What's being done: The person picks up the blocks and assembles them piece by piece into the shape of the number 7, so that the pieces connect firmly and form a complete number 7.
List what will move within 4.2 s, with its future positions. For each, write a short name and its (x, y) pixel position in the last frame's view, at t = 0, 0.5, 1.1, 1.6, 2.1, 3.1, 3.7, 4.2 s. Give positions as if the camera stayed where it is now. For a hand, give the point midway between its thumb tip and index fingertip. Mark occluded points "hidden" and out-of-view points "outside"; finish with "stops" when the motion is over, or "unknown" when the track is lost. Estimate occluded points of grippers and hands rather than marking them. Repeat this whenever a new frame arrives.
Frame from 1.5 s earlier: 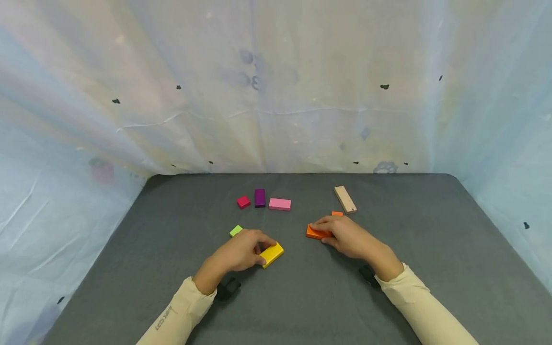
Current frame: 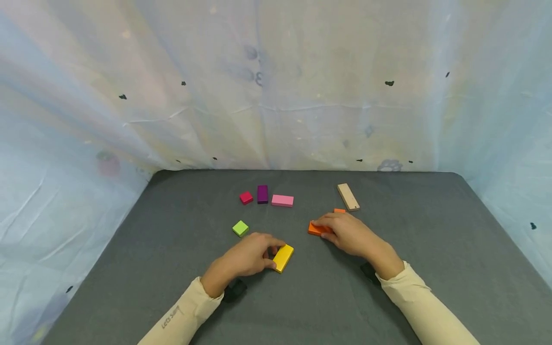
left hand: (278, 258) (281, 260) (283, 264) stops

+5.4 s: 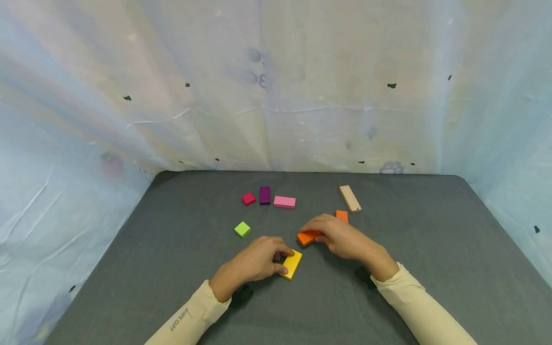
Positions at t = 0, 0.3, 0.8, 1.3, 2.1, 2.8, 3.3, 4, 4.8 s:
left hand: (288, 266) (288, 266) (288, 266) (288, 267) (288, 266) (288, 266) (288, 266) (290, 267) (292, 255)
right hand: (305, 237) (302, 241) (300, 244) (298, 247) (299, 241) (300, 241) (300, 241) (299, 242) (319, 220)

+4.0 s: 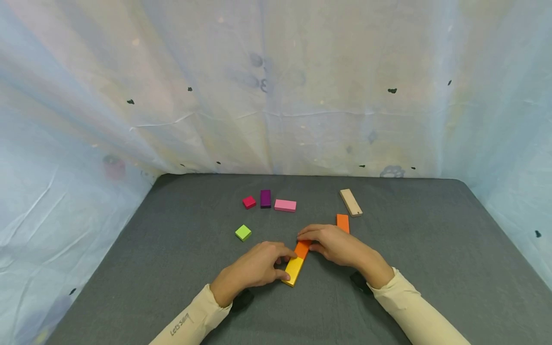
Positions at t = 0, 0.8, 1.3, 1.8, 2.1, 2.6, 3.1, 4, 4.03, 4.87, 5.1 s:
orange rectangular block: (343, 225) (343, 225) (343, 226) (341, 225) (342, 225) (341, 225) (341, 224) (339, 219) (339, 220) (328, 220) (328, 218)
left hand: (291, 271) (292, 259) (297, 261) stops
right hand: (299, 246) (320, 223) (335, 221) (331, 227) (333, 225) (333, 225) (334, 224) (332, 220) (331, 220) (321, 221) (320, 221)

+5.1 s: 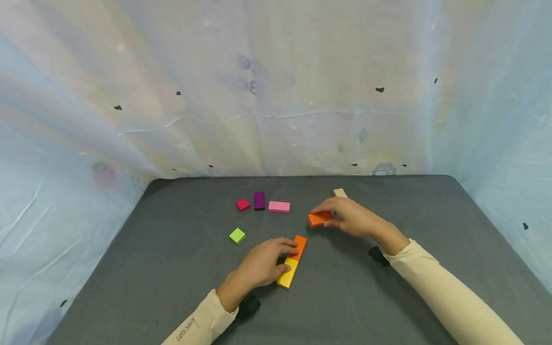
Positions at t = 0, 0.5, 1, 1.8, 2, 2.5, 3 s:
orange rectangular block: (320, 218) (311, 223) (306, 228) stops
right hand: (314, 221) (306, 224) (302, 229) (300, 231) (299, 232) (298, 235) (301, 228)

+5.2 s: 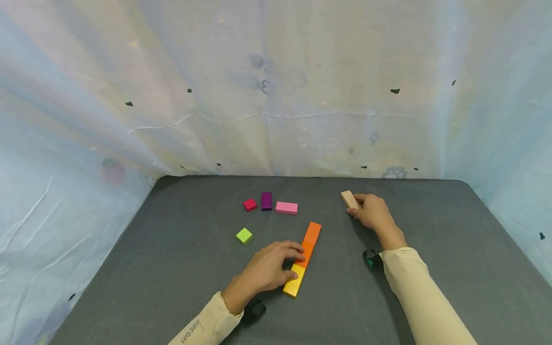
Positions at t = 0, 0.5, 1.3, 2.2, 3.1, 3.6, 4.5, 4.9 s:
long plain wooden block: (352, 202) (351, 204) (350, 222) (347, 230) (344, 231) (337, 223) (331, 215) (327, 214)
right hand: (349, 202) (350, 205) (351, 225) (347, 230) (345, 228) (338, 221) (330, 212) (327, 211)

